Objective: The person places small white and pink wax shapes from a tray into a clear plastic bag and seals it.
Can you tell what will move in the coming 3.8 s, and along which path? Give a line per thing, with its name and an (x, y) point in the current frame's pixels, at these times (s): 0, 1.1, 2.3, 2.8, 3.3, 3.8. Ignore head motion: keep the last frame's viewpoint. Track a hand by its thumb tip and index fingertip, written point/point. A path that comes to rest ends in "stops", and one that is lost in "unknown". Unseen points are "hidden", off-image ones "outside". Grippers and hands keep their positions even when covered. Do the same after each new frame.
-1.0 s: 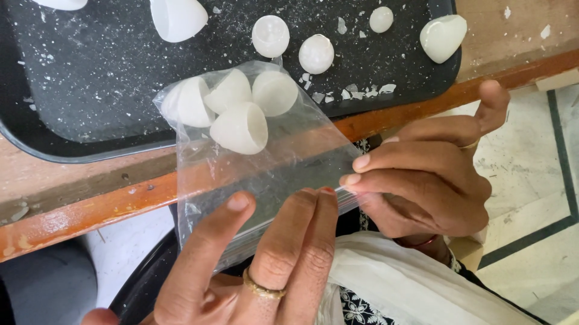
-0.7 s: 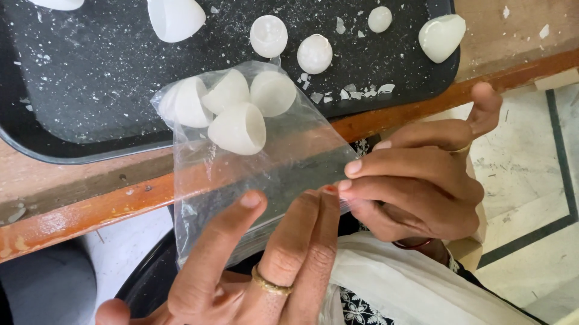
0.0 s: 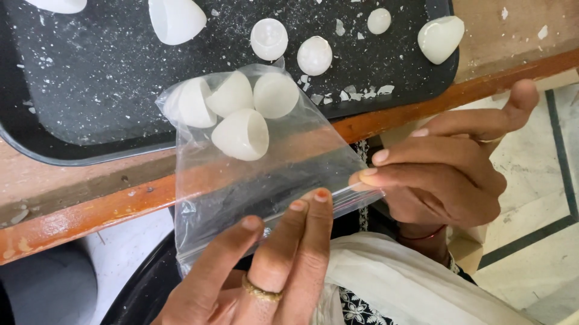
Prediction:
clear plastic zip bag of white wax shapes: (256, 164) (296, 101) (541, 21) (556, 22) stops
dark gray plastic tray: (215, 52) (215, 52) (245, 14) (229, 28) (238, 30) (235, 23)
left hand: (271, 236)/(303, 212) (245, 133)/(219, 97) (62, 163)/(6, 96) (39, 170)/outside (51, 178)/outside (40, 219)/(3, 171)
right hand: (361, 185)/(371, 179) (341, 71)/(327, 60) (552, 38)/outside outside (560, 51)/outside (501, 46)/(508, 26)

